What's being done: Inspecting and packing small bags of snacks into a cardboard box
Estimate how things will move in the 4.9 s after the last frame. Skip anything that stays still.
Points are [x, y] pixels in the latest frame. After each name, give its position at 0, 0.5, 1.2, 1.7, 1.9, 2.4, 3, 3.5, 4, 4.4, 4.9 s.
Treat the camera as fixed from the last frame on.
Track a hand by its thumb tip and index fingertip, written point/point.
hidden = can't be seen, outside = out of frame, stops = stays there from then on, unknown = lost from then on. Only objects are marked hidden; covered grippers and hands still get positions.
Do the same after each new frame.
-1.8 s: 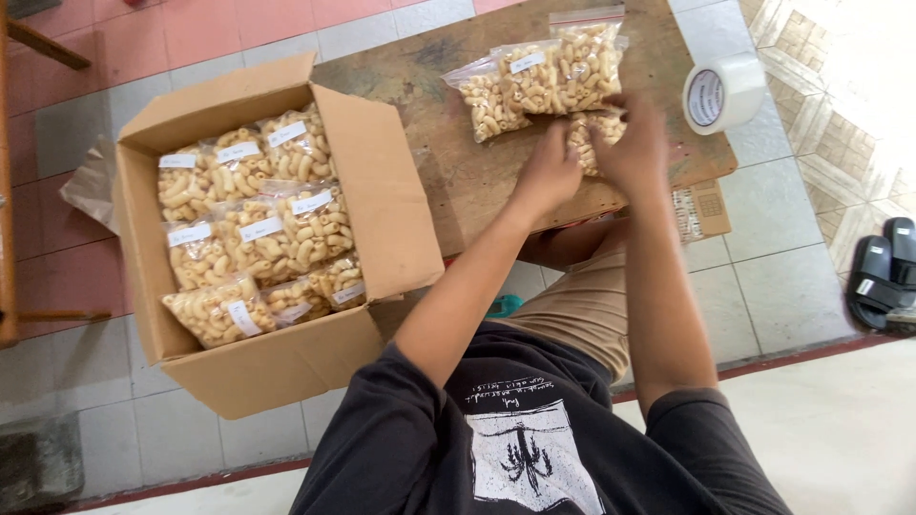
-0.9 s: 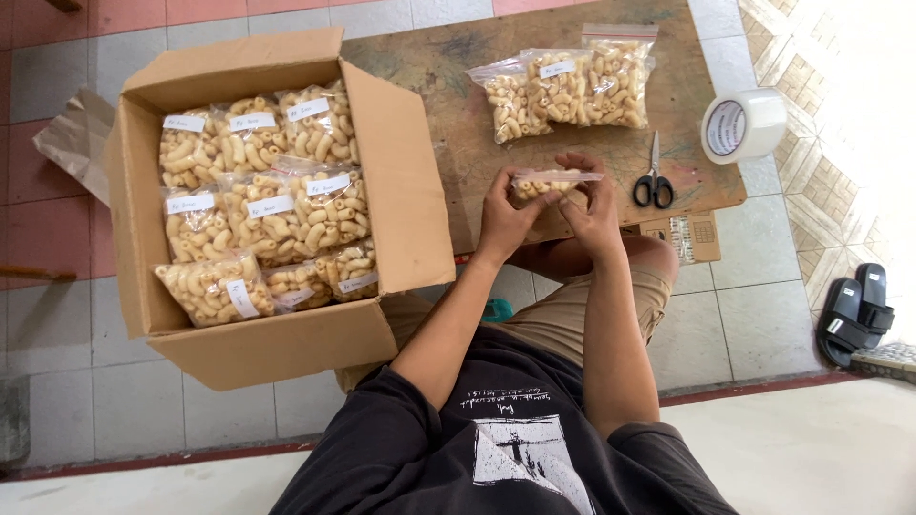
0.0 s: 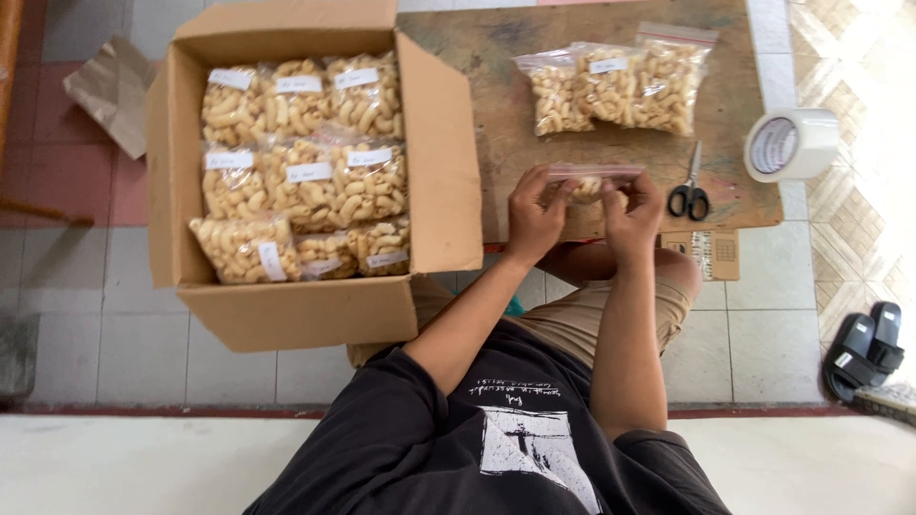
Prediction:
small labeled bag of macaroni snacks: [588, 187] [574, 185] [595, 189] [594, 201] [588, 199] [589, 189] [585, 186] [585, 185] [600, 175] [533, 136] [323, 224]
left hand: [576, 179]/[575, 176] [557, 176]/[552, 182] [594, 196]/[559, 151] [590, 191]/[562, 143] [586, 188]/[566, 167] [593, 191]/[566, 152] [579, 174]/[568, 153] [586, 177]/[565, 160] [593, 165]/[574, 152] [479, 131]/[444, 86] [258, 237]/[258, 219]
right hand: [606, 182]/[608, 179] [591, 174]/[588, 175] [639, 169]/[682, 152] [602, 192]/[605, 172] [587, 217]/[621, 168] [608, 185]/[636, 150] [590, 175]/[606, 167] [613, 169]/[610, 160] [622, 165]/[634, 147] [547, 121]/[566, 81] [300, 230]/[308, 182]

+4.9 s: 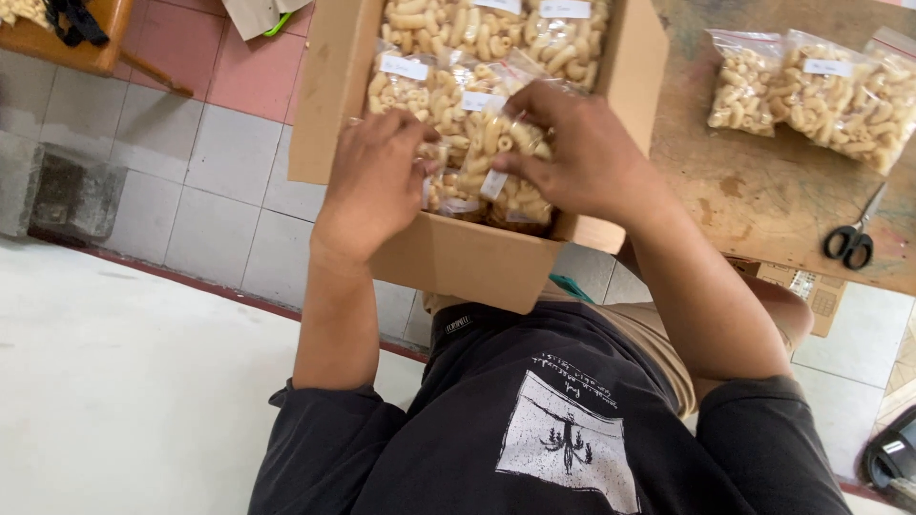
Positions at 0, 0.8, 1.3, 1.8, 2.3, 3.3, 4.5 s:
small labeled bag of macaroni snacks: [512, 169] [506, 191] [507, 195] [506, 192] [508, 193] [507, 192] [499, 194]
left hand: [428, 162]/[432, 143] [459, 166]/[475, 137] [473, 164]/[476, 160] [473, 147]/[480, 118] [477, 150]/[484, 107] [473, 149]/[484, 105] [828, 202]/[828, 151]
right hand: [490, 168]/[509, 118] [479, 193]/[486, 158] [488, 174]/[496, 159] [481, 161]/[493, 160] [482, 150]/[489, 154] [484, 149]/[491, 141] [816, 131]/[822, 126]

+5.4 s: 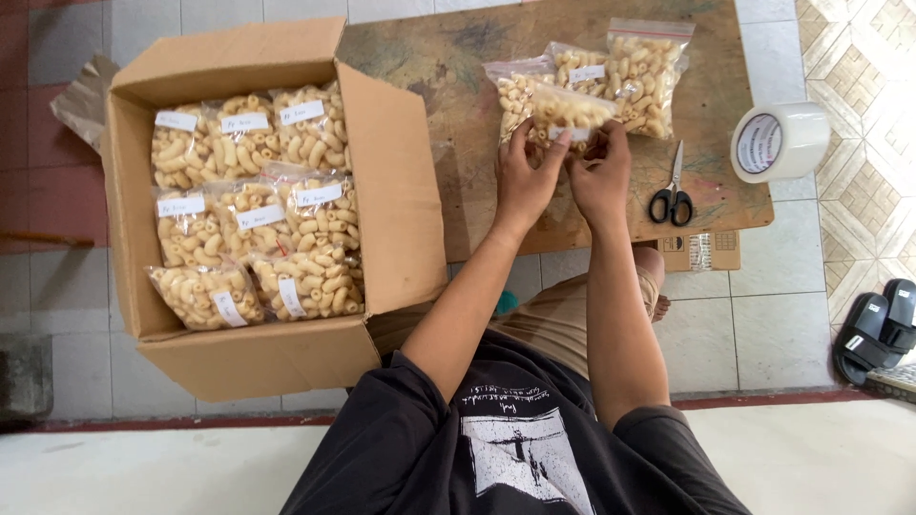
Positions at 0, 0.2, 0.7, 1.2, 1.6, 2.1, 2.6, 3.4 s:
small labeled bag of macaroni snacks: [571, 117] [568, 139] [567, 159] [565, 174] [565, 174] [565, 168] [562, 191] [569, 176]
left hand: [569, 137]/[531, 121] [570, 152]/[542, 140] [550, 164]/[550, 156] [545, 168]/[550, 169] [546, 166]/[545, 164] [552, 169]/[549, 170] [549, 170]/[512, 140] [561, 179]/[541, 164]
right hand: [570, 150]/[589, 135] [557, 168]/[583, 150] [571, 170]/[584, 152] [580, 174]/[583, 166] [583, 167]/[591, 164] [583, 159]/[590, 158] [558, 189]/[563, 168] [571, 191]/[596, 143]

